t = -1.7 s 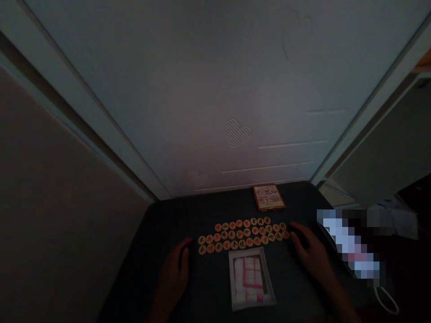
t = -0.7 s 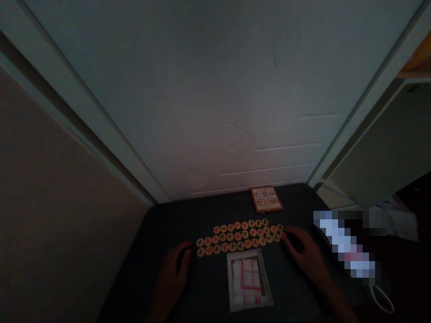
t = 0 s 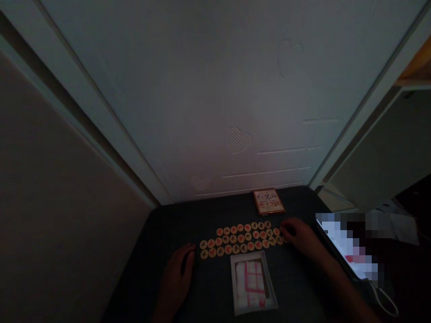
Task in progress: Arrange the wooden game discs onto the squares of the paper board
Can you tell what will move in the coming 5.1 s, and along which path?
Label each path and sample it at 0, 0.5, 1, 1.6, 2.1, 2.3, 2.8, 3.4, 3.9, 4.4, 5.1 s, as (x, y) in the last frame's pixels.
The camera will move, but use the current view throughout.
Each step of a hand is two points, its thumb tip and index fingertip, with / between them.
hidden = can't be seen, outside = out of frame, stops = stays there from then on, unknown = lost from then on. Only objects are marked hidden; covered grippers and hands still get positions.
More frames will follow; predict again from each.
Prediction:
round wooden game disc: (284, 231) (283, 230) (284, 231) (288, 231) (288, 240) (286, 238) (263, 255) (238, 271) hidden hidden hidden
left hand: (192, 255)/(194, 248) (196, 264)/(197, 255) (234, 297)/(233, 277) (233, 294)/(233, 277) (233, 293)/(232, 276) (232, 292)/(232, 276) (231, 287)/(234, 278) stops
right hand: (283, 230)/(281, 229) (284, 230)/(282, 229) (289, 236)/(285, 232) (288, 236)/(289, 233) (289, 246)/(287, 242) (287, 242)/(285, 237) (267, 265)/(264, 256) (242, 274)/(236, 270) (243, 273)/(237, 271) (240, 271)/(234, 269) (240, 270)/(236, 270)

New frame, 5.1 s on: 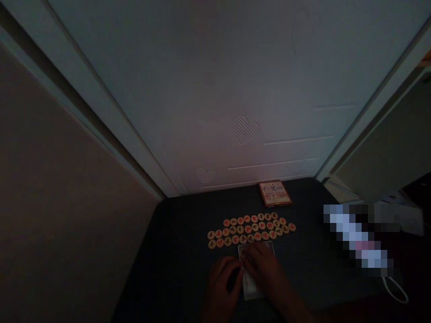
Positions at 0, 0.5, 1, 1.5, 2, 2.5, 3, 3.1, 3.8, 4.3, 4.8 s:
round wooden game disc: (261, 217) (261, 217) (261, 217) (261, 217) (261, 217) (261, 217) (261, 217) (261, 217) (260, 213) (256, 208) (254, 207)
left hand: (240, 273)/(244, 267) (239, 274)/(243, 267) (240, 273)/(243, 267) (240, 273)/(242, 268) (241, 271)/(242, 266) (238, 265)/(238, 263) (253, 221)/(255, 218) (258, 218)/(259, 214) (260, 214)/(260, 212) (257, 210)/(257, 208) (255, 209)/(255, 207)
right hand: (247, 259)/(244, 259) (247, 258)/(245, 260) (248, 258)/(246, 259) (271, 254)/(267, 252) (289, 253)/(285, 247) stops

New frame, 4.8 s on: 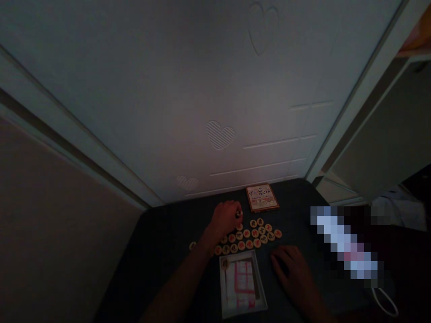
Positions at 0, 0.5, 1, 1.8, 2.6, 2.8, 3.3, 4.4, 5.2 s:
round wooden game disc: (239, 214) (232, 245) (232, 252) (232, 264) stops
left hand: (240, 216)/(240, 214) (232, 250)/(233, 245) (230, 270)/(234, 266) (226, 272)/(227, 259) (221, 283)/(226, 272) stops
right hand: (275, 260)/(271, 257) (275, 260)/(270, 256) (274, 259)/(270, 256) (275, 261)/(271, 257) (240, 277)/(233, 275) (239, 276)/(234, 275) (239, 272)/(234, 272) (256, 245)/(253, 241) (262, 231)/(262, 232)

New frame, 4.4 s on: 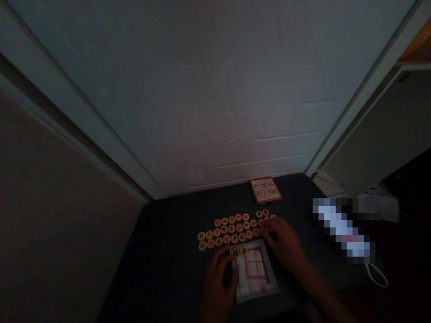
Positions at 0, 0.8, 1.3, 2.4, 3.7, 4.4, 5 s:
round wooden game disc: (267, 222) (266, 220) (256, 236) (239, 265) stops
round wooden game disc: (265, 213) (265, 213) (265, 213) (265, 213) (266, 212) (258, 239) (252, 250)
right hand: (264, 232)/(261, 228) (268, 220)/(268, 221) (259, 240)/(258, 240) (241, 272)/(234, 270) (266, 215)/(264, 215) (263, 245)/(260, 241) (256, 255)/(254, 254)

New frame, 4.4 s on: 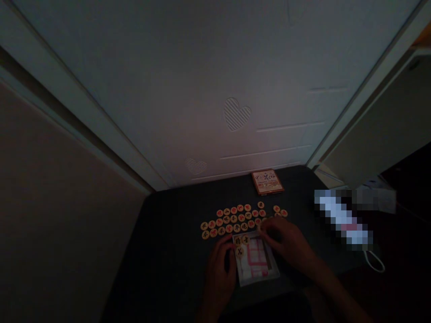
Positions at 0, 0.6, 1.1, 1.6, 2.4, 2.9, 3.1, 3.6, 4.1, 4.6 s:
round wooden game disc: (260, 228) (253, 238) stops
right hand: (264, 233)/(262, 230) (257, 243)/(255, 242) (256, 242)/(254, 241) (255, 243)/(253, 240) (259, 236)/(255, 236) (261, 205)/(263, 205) (260, 206)/(262, 206) (260, 205)/(261, 205) (248, 268)/(244, 266) (247, 270)/(243, 269)

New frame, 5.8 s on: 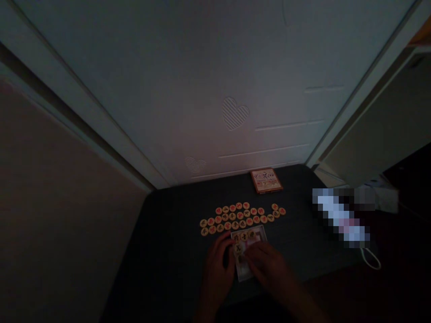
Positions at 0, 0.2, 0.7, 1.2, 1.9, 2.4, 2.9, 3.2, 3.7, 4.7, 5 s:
round wooden game disc: (226, 209) (226, 209) (226, 209) (226, 209) (224, 209) (223, 206) (236, 216) (252, 233) (258, 236) (244, 271) (242, 271)
left hand: (230, 251)/(235, 243) (235, 255)/(236, 242) (235, 255)/(238, 244) (233, 251)/(235, 244) (227, 210)/(228, 208) (225, 206)/(225, 201) (239, 218)/(238, 215) (255, 237)/(251, 232) (259, 240)/(253, 242) (241, 285)/(239, 267) (241, 284)/(239, 269)
right hand: (251, 259)/(244, 258) (269, 243)/(264, 240) (270, 241)/(266, 239) (271, 240)/(267, 240) (279, 236)/(274, 236) (279, 235)/(274, 235) (278, 236)/(273, 237) (270, 239)/(265, 239) (264, 244)/(258, 239) (251, 271)/(246, 269) (248, 271)/(244, 270)

